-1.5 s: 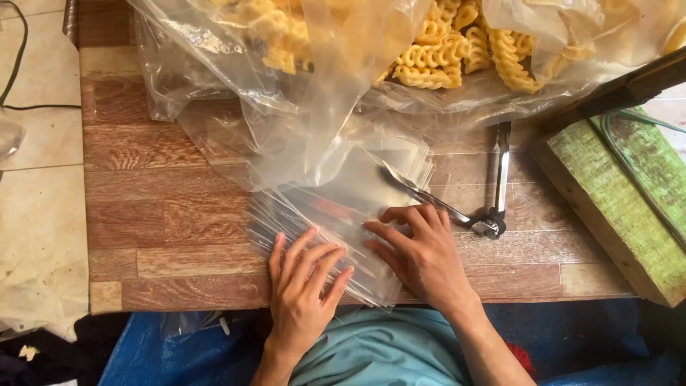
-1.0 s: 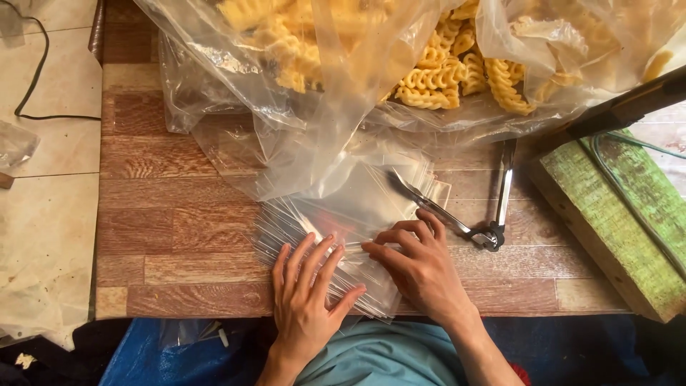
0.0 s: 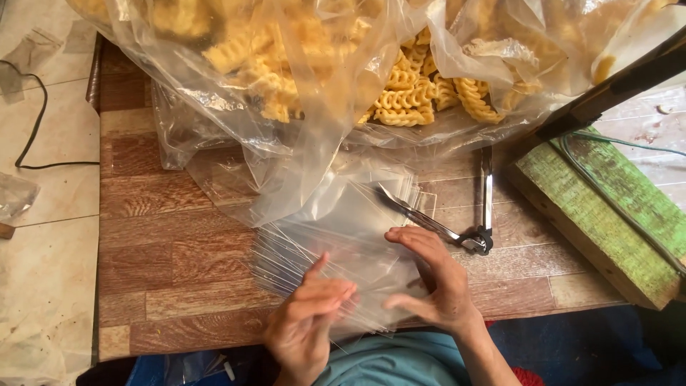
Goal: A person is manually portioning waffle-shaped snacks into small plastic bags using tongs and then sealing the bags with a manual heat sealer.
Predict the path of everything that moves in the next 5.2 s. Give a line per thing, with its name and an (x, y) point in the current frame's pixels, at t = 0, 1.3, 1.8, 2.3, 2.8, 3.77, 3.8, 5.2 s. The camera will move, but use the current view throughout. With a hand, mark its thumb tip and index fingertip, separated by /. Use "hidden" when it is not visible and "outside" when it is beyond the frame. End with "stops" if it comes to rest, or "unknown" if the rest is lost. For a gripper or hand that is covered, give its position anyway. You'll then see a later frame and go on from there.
metal tongs with black handle: (465, 227) (465, 227) (465, 227) (465, 227) (465, 227) (534, 196) (531, 187) (496, 310)
small clear plastic bag: (359, 273) (355, 263) (355, 259) (366, 257) (357, 249) (364, 222) (365, 222) (357, 227)
long yellow waffle snack: (475, 100) (475, 100) (475, 100) (475, 100) (475, 100) (475, 100) (475, 100) (427, 272)
left hand: (336, 307)/(339, 305) (369, 292)/(369, 281) (377, 291)/(375, 289) (378, 292)/(379, 285) (359, 276)/(359, 276) (368, 243)/(360, 247) (369, 243)/(360, 248) (384, 244)/(372, 239)
right hand: (382, 309)/(402, 239) (399, 289)/(382, 283) (388, 289)/(380, 269) (390, 281)/(382, 242) (377, 298)/(376, 285) (509, 224)/(543, 184) (507, 215)/(543, 176) (516, 328)/(491, 308)

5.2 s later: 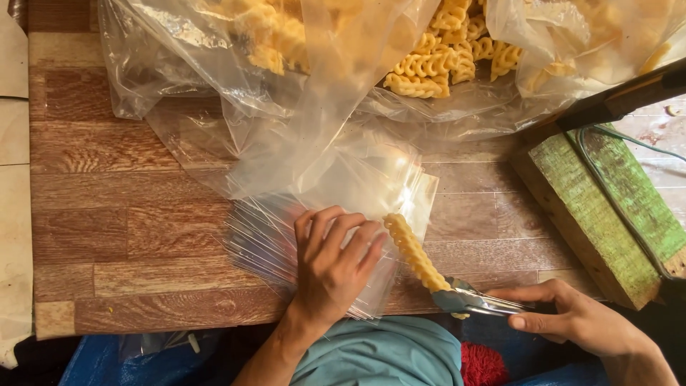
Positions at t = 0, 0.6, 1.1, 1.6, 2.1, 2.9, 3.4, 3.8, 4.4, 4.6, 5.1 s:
metal tongs with black handle: (488, 302) (474, 336) (486, 306) (480, 313) (504, 308) (517, 302) (486, 291) (571, 246) (471, 110) (477, 119) (482, 127)
small clear plastic bag: (359, 209) (384, 259) (360, 240) (354, 240) (410, 241) (342, 226) (355, 235) (339, 224) (342, 233) stops
long yellow waffle snack: (419, 258) (417, 281) (379, 252) (364, 248) (400, 244) (338, 224) (348, 233) (326, 219) (328, 229) stops
long yellow waffle snack: hidden hidden hidden hidden hidden hidden hidden (423, 68) (422, 78) (420, 83) (420, 89)
left hand: (387, 231)/(377, 225) (377, 299)/(378, 232) (376, 252)/(375, 225) (366, 247)/(359, 224) (436, 287)/(438, 260) (379, 248)/(374, 217) (405, 266)/(409, 249) (382, 246)/(382, 222) (377, 257)/(380, 224) stops
right hand: (509, 323)/(482, 300) (496, 351)/(466, 328) (507, 337)/(481, 299) (506, 351)/(487, 303) (526, 341)/(506, 296) (537, 343)/(529, 286) (499, 328)/(486, 277) (563, 290)/(587, 230) (463, 140)/(485, 99) (474, 153)/(496, 106) (473, 163)/(497, 112)

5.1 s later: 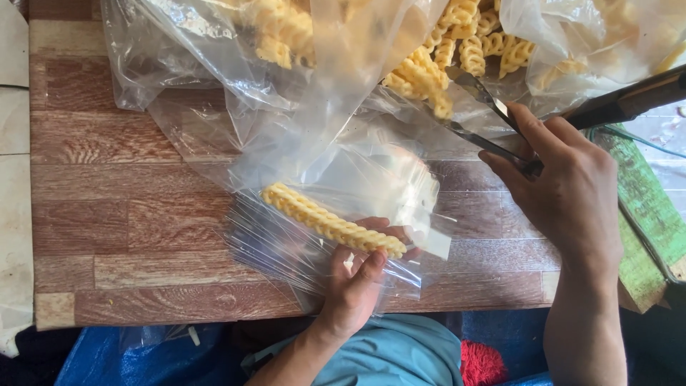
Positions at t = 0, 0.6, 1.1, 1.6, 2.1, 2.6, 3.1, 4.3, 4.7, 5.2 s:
metal tongs with black handle: (491, 123) (490, 128) (493, 135) (576, 307) (520, 285) (501, 280) (476, 268) (418, 88) (488, 84) (467, 90)
long yellow waffle snack: (332, 224) (334, 224) (331, 223) (321, 215) (347, 223) (336, 227) (343, 227) (328, 229) stops
long yellow waffle snack: (429, 83) (434, 86) (441, 80) (512, 255) (446, 241) (380, 215) (372, 210) (356, 214) stops
long yellow waffle snack: hidden hidden hidden hidden hidden hidden hidden hidden (458, 23) (435, 46)
left hand: (383, 255)/(386, 222) (383, 255)/(389, 221) (380, 251)/(385, 219) (364, 239)/(372, 211) (402, 252)/(404, 231) (389, 249)/(396, 240) (395, 252)/(397, 227) (381, 250)/(389, 218) (380, 248)/(388, 214) (381, 249)/(381, 209)
right hand: (480, 160)/(506, 108) (475, 161)/(507, 114) (486, 164)/(510, 127) (578, 339)/(577, 293) (523, 316)/(520, 269) (508, 316)/(516, 260) (489, 295)/(493, 255) (408, 106)/(410, 78) (481, 105)/(497, 73) (459, 110)/(481, 80)

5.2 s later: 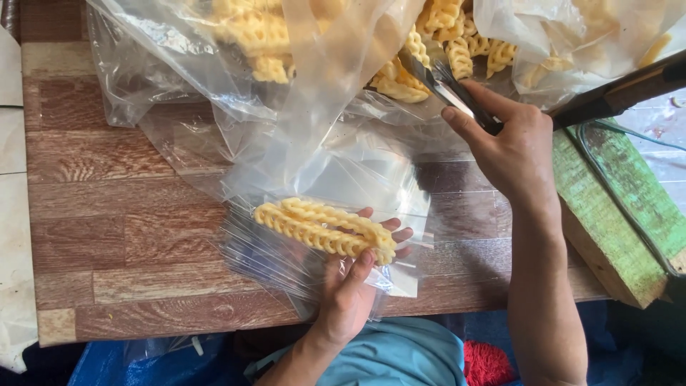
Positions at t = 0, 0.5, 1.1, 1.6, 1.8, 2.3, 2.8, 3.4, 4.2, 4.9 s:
metal tongs with black handle: (450, 91) (562, 262) (547, 315) (528, 299) (515, 296) (478, 296) (471, 298) (512, 145) (510, 127) (563, 209)
small clear plastic bag: (337, 236) (331, 233) (333, 234) (343, 237) (351, 237) (348, 235) (361, 244) (352, 229) (352, 231) (347, 210)
long yellow waffle snack: (316, 235) (314, 231) (317, 231) (331, 231) (338, 230) (335, 226) (350, 238) (339, 224) (345, 224) (340, 207)
long yellow waffle snack: (339, 218) (333, 214) (336, 214) (355, 216) (361, 213) (359, 210) (370, 222) (358, 206) (363, 209) (355, 186)
long yellow waffle snack: (416, 48) (487, 185) (462, 289) (438, 287) (429, 278) (367, 256) (342, 253) (332, 240) (335, 242) (334, 227)
long yellow waffle snack: hidden hidden hidden hidden hidden hidden hidden hidden (451, 42) (509, 106)
short broken waffle snack piece: hidden hidden hidden hidden hidden hidden hidden (394, 87) (441, 152) (468, 251)
left hand: (370, 254)/(370, 213) (361, 249)/(355, 204) (364, 251)/(360, 205) (381, 259)/(373, 209) (387, 263)/(378, 209) (387, 256)/(383, 219) (397, 266)/(423, 240) (378, 250)/(381, 210) (357, 245)/(389, 214) (355, 224)/(378, 204)
right hand: (443, 111)/(464, 80) (569, 287)/(564, 238) (571, 343)/(543, 296) (544, 321)/(511, 276) (532, 327)/(511, 268) (496, 332)/(488, 272) (492, 320)/(490, 276) (501, 185)/(539, 138) (503, 155)/(521, 116) (556, 235)/(584, 198)

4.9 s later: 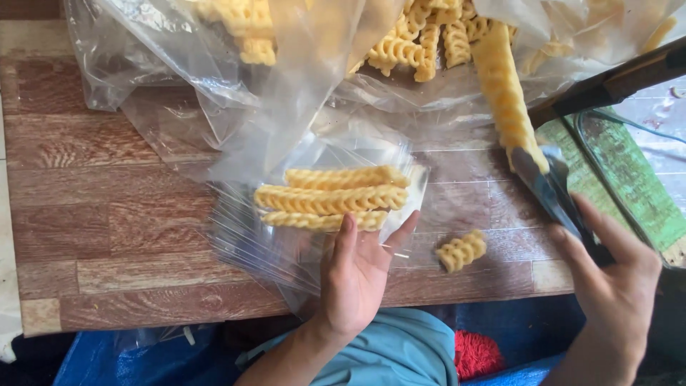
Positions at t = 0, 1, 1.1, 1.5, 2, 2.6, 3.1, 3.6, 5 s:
metal tongs with black handle: (560, 204) (538, 311) (508, 300) (464, 287) (486, 296) (546, 281) (505, 255) (510, 243) (477, 217)
small clear plastic bag: (338, 204) (372, 221) (370, 221) (364, 224) (356, 226) (343, 215) (339, 218) (339, 217) (367, 245)
long yellow waffle snack: (330, 200) (363, 207) (361, 205) (361, 208) (354, 212) (340, 205) (336, 208) (337, 208) (356, 237)
long yellow waffle snack: (346, 178) (390, 196) (388, 192) (390, 195) (379, 200) (361, 191) (360, 197) (360, 197) (383, 216)
long yellow waffle snack: (324, 221) (346, 220) (343, 217) (333, 218) (322, 223) (312, 213) (309, 216) (309, 216) (337, 248)
long yellow waffle snack: (507, 96) (433, 283) (414, 273) (360, 245) (312, 239) (306, 232) (304, 234) (304, 234) (331, 264)
short broken waffle snack piece: (461, 250) (461, 250) (461, 250) (461, 250) (461, 250) (461, 250) (443, 226) (453, 210) (453, 80)
left hand: (346, 218)/(369, 198) (394, 239)/(402, 207) (394, 240)/(400, 202) (396, 246)/(418, 223) (375, 245)/(395, 244) (354, 231)/(376, 213) (352, 238)/(390, 232) (353, 238)/(385, 235) (376, 273)/(399, 207)
right hand: (551, 230)/(581, 192) (555, 342)/(537, 286) (529, 334)/(509, 276) (471, 321)/(466, 263) (503, 339)/(498, 273) (551, 316)/(569, 254) (512, 277)/(512, 240) (506, 264)/(511, 222) (504, 340)/(460, 252)

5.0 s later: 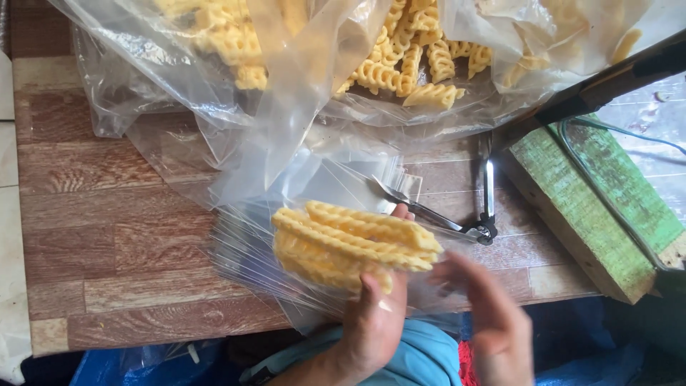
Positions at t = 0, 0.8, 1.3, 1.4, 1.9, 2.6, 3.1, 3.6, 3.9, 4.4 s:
small clear plastic bag: (359, 252) (384, 204) (380, 210) (379, 215) (387, 209) (390, 212) (379, 209) (383, 219) (386, 207) (392, 204)
long yellow waffle snack: (348, 244) (367, 207) (361, 208) (358, 213) (369, 209) (372, 212) (365, 208) (372, 220) (371, 210) (381, 210)
long yellow waffle snack: (373, 224) (410, 221) (408, 224) (406, 229) (412, 219) (416, 229) (403, 220) (405, 233) (414, 217) (421, 217)
long yellow waffle snack: (330, 256) (388, 226) (382, 226) (379, 229) (389, 221) (392, 232) (380, 227) (382, 241) (386, 232) (397, 233)
long yellow waffle snack: (325, 271) (354, 193) (342, 205) (344, 202) (353, 189) (355, 187) (344, 185) (353, 194) (353, 181) (355, 177)
left hand: (367, 279)/(390, 215) (390, 188)/(383, 151) (350, 155)/(371, 144) (346, 155)/(367, 149) (347, 162)/(372, 155) (385, 208)/(375, 153) (380, 197)/(368, 162) (388, 218)/(377, 186) (381, 203)/(373, 159) (378, 205)/(383, 152)
right hand: (490, 340)/(451, 256) (412, 170)/(398, 166) (400, 161)/(393, 145) (393, 165)/(388, 153) (409, 162)/(404, 143) (392, 181)/(393, 149) (387, 187)/(384, 156) (397, 195)/(391, 172) (413, 163)/(398, 123) (408, 172)/(413, 140)

